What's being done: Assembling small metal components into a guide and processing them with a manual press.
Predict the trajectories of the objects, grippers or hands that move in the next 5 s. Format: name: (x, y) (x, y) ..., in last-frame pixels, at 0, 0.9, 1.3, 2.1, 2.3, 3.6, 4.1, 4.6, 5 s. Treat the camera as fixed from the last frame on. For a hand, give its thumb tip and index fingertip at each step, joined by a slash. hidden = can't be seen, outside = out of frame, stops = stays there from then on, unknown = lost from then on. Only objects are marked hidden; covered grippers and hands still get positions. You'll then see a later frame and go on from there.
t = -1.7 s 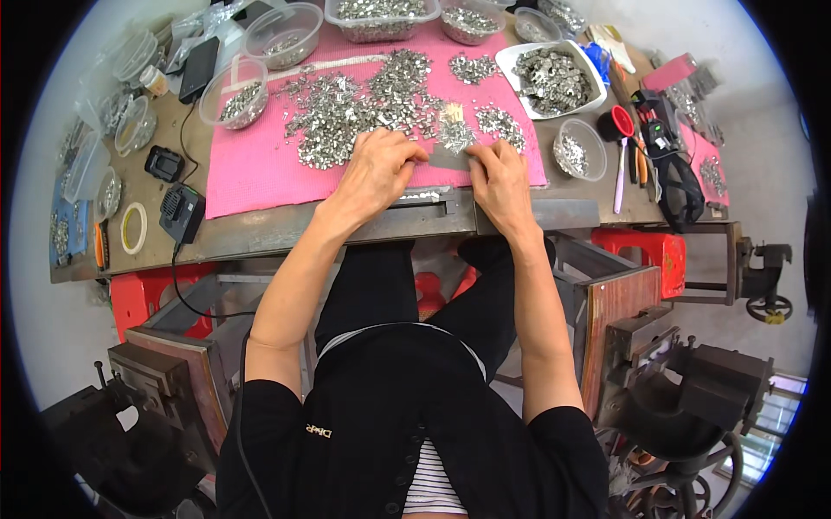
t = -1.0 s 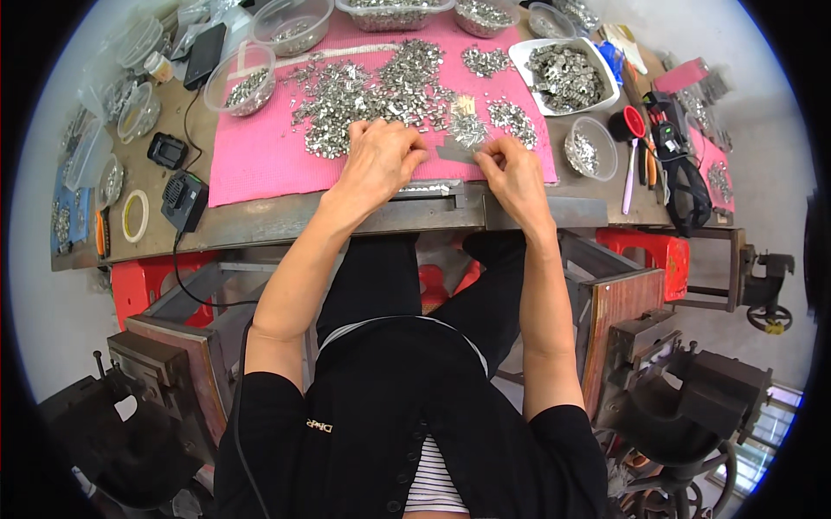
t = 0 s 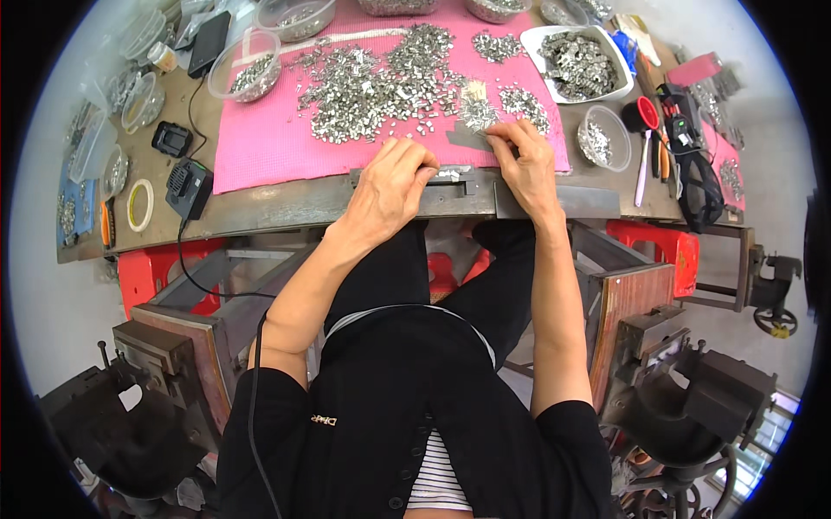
left hand: (427, 172)/(428, 166) (474, 130)/(478, 121) (460, 126)/(459, 119) (426, 150)/(425, 144) (431, 158)/(427, 153) (434, 178)/(433, 170) (427, 185)/(432, 161) stops
right hand: (492, 139)/(490, 131) (507, 137)/(508, 130) (487, 142)/(488, 120) (505, 138)/(506, 131) (497, 134)/(504, 130) (455, 168)/(456, 164) (451, 172)/(454, 166) (467, 168)/(464, 155) (473, 133)/(477, 131)

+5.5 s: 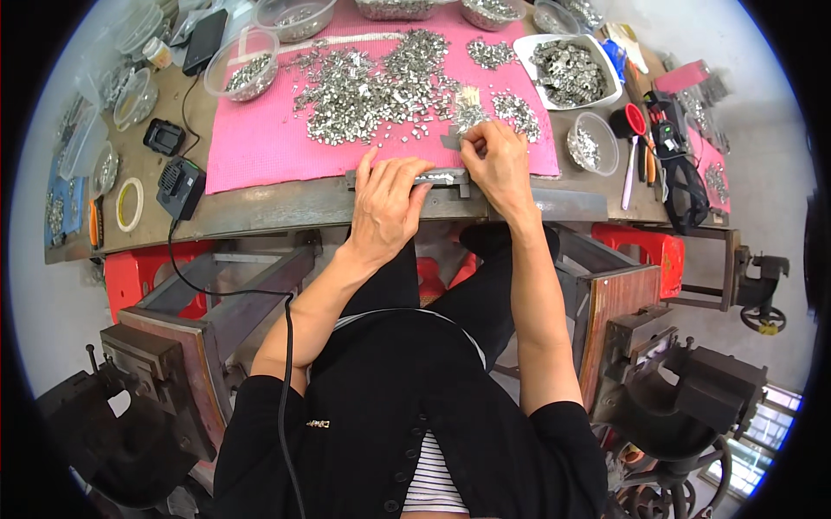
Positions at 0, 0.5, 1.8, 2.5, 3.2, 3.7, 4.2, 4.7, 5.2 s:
long dark metal guide jig: (415, 179) (415, 179) (413, 179) (408, 178) (414, 175) (390, 180) stops
left hand: (423, 186)/(428, 162) (424, 186)/(425, 157) (432, 183)/(431, 169) (432, 187)/(432, 164) (432, 185)/(430, 157) (359, 124)/(362, 105) (334, 84)/(344, 69) (354, 93)/(357, 87) (378, 127)/(382, 121)
right hand: (465, 143)/(471, 140) (449, 176)/(453, 169) (457, 178)/(460, 170) (458, 179)/(461, 169) (460, 175)/(464, 163) (461, 172)/(463, 162) (360, 68)/(363, 58) (412, 116)/(412, 113) (438, 141)/(438, 134)

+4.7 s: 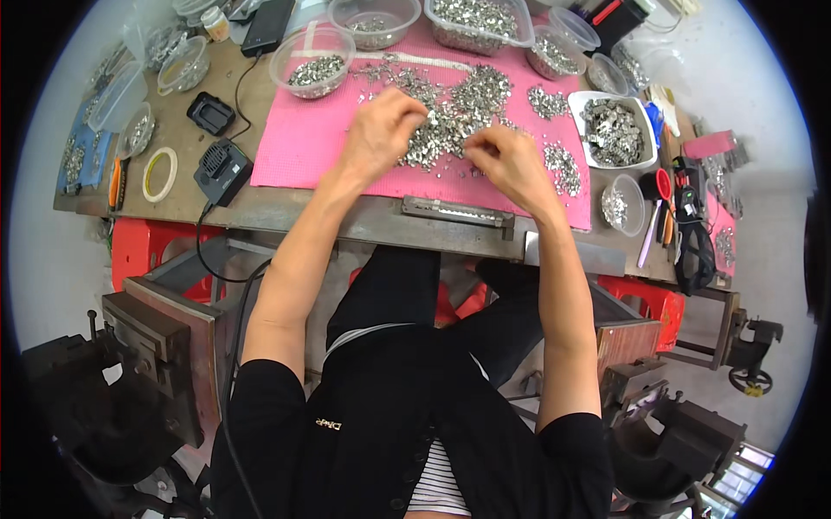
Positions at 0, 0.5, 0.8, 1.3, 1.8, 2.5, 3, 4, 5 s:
left hand: (418, 117)/(423, 112) (439, 157)/(443, 151) (400, 170)/(408, 160) (401, 176)/(396, 169) (408, 174)/(407, 167) (431, 201)/(431, 193) (438, 211)/(439, 203) (427, 175)/(423, 169) (448, 208)/(448, 202)
right hand: (470, 152)/(470, 148) (490, 180)/(490, 173) (490, 188)/(491, 179) (491, 191)/(497, 185) (463, 205)/(468, 202) (484, 190)/(481, 183) (473, 192)/(475, 187) (487, 188)/(500, 185) (469, 212)/(473, 204)

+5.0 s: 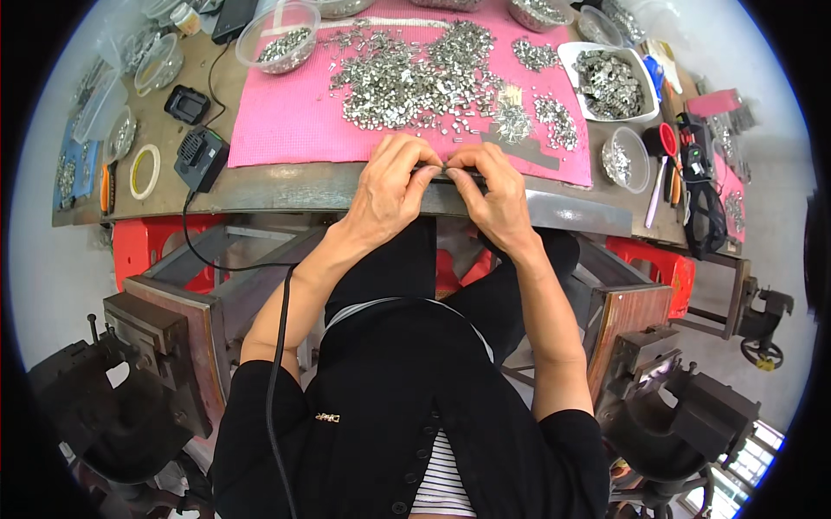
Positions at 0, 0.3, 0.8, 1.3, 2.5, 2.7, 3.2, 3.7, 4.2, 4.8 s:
long dark metal guide jig: (440, 175) (440, 175) (440, 175) (440, 175) (440, 175) (440, 175) (432, 172) (620, 294) (648, 359) (648, 364)
left hand: (432, 168)/(430, 162) (434, 174)/(433, 165) (403, 127)/(402, 122) (422, 125)/(415, 120) (447, 175)/(449, 164) (448, 178)/(452, 160) (393, 182)/(381, 146) (581, 243)/(602, 229) (652, 336)/(666, 334) (618, 386)/(653, 349)
right hand: (455, 171)/(458, 163) (453, 176)/(453, 167) (459, 140)/(458, 133) (458, 172)/(464, 166) (474, 172)/(479, 167) (470, 172)/(474, 167) (485, 198)/(493, 160) (605, 338)/(635, 323) (617, 369)/(626, 386) outside

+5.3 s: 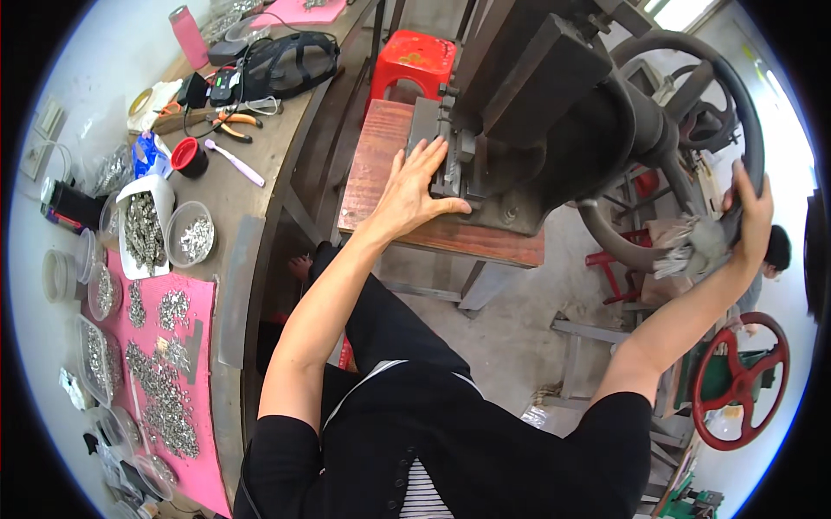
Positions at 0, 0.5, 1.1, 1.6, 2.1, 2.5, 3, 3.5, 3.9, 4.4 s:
long dark metal guide jig: (456, 158) (459, 149) (456, 154) (444, 154) (464, 174) (366, 229) (226, 398) (209, 400) (207, 409) (210, 419)
large dark press handwheel: (673, 149) (672, 152) (668, 151) (669, 146) (676, 156) (662, 177) stops
assembled strip of silver metal links: hidden hidden hidden hidden hidden (372, 224) (232, 388) hidden hidden hidden
left hand: (466, 212)/(439, 142) (472, 198)/(444, 135) (466, 196)/(443, 137) (406, 123)/(407, 99) (454, 183)/(453, 155) (367, 242)/(348, 227) (241, 396)/(224, 398) (219, 398)/(207, 394) (224, 406)/(205, 405) (232, 455)/(233, 442)
right hand: (734, 158)/(734, 172) (738, 178)/(733, 180) (735, 156)/(738, 163) (739, 123)/(755, 116) (755, 101)/(758, 88) (425, 224)/(421, 185) (245, 348)/(223, 344) (238, 364)/(205, 351) (234, 364)/(201, 342) (233, 367)/(207, 351)

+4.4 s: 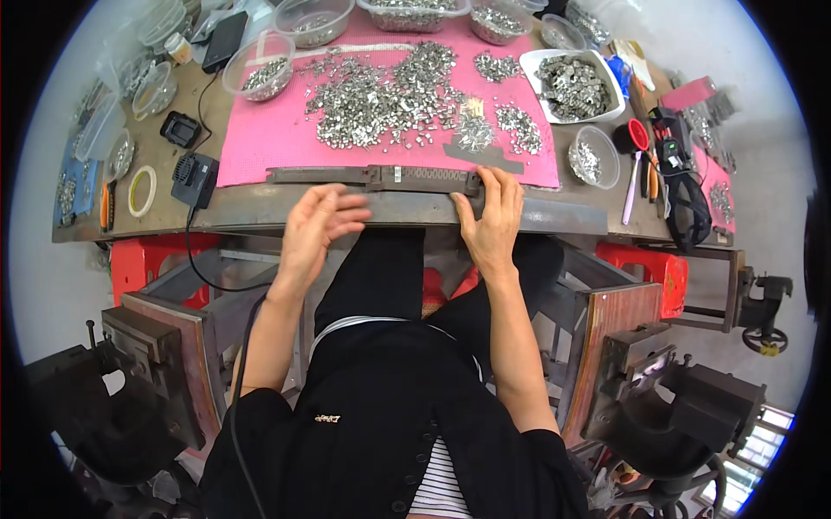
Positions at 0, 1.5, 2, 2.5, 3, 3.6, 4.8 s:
long dark metal guide jig: (415, 179) (437, 173) stops
left hand: (335, 192)/(348, 191) (422, 188)/(416, 147) (485, 160)/(523, 120) (498, 153)/(498, 145) (497, 155)/(496, 145) (444, 162)/(446, 158) (419, 166)/(424, 159)
right hand: (457, 196)/(481, 168) (559, 109)/(563, 98) (514, 183)/(510, 159) (519, 168)/(520, 158) (514, 166)/(517, 159) (488, 174)/(493, 168) (514, 158)/(517, 156)

